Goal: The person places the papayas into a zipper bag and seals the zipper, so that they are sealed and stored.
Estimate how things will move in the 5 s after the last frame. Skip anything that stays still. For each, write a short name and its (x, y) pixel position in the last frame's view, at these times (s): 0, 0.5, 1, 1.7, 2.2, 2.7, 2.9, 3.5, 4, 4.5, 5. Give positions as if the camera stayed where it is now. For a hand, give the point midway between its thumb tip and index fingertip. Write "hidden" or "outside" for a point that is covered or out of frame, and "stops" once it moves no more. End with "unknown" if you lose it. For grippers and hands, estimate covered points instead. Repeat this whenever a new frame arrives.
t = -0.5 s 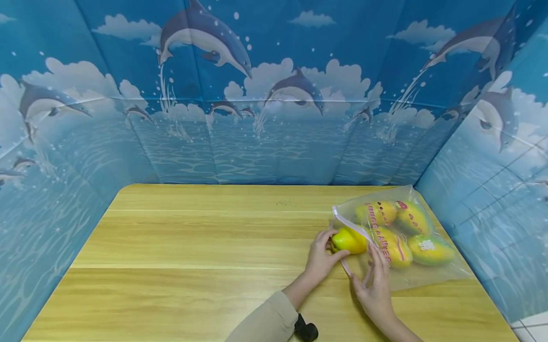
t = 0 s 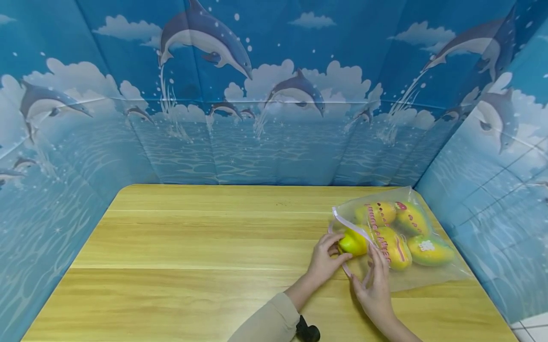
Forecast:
left hand: (357, 246) (360, 248) (363, 246) (363, 244) (358, 244) (335, 215) (333, 211) (338, 215) stops
right hand: (370, 262) (369, 262) (368, 261) (367, 261) (366, 261) (359, 261) (357, 263) (352, 265) (350, 266) (362, 237) (350, 201)

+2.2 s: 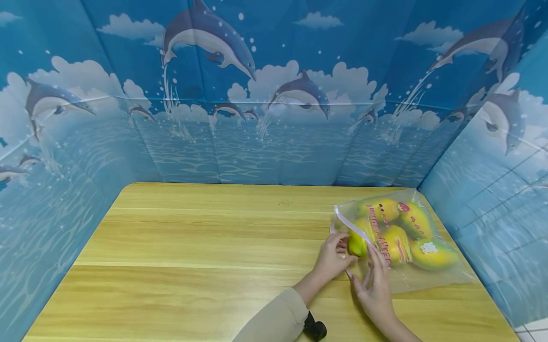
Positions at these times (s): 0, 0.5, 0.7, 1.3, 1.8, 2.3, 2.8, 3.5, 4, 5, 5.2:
left hand: (361, 245) (338, 216) (336, 212) (341, 215) (343, 217) (341, 217) (341, 218) (341, 219) (340, 220) (340, 210) (340, 211)
right hand: (369, 263) (363, 263) (360, 264) (355, 266) (353, 267) (365, 238) (354, 202) (342, 202) (342, 206) stops

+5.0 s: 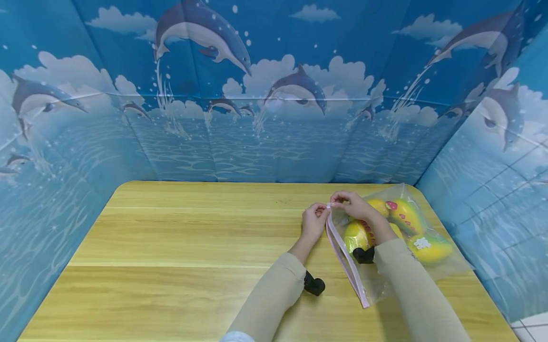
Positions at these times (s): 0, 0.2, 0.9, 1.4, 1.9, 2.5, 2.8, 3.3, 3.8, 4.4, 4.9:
left hand: (337, 208) (338, 209) (339, 215) (341, 223) (343, 230) (347, 239) (348, 243) (351, 250) (354, 261) (360, 277) (363, 293)
right hand: (340, 205) (340, 205) (341, 202) (342, 200) (342, 200) (343, 198) (343, 198) (343, 197) (343, 198) (343, 193) (343, 192)

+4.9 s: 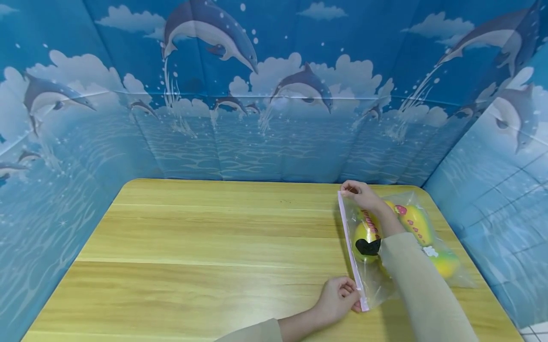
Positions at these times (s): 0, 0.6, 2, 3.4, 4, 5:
clear zipper bag with pink print: (402, 247) (399, 248) (396, 250) (395, 251) (391, 250) hidden
left hand: (368, 294) (365, 292) (349, 242) (348, 243) (344, 241) unknown
right hand: (349, 192) (348, 196) (380, 192) (439, 228) (435, 229) unknown

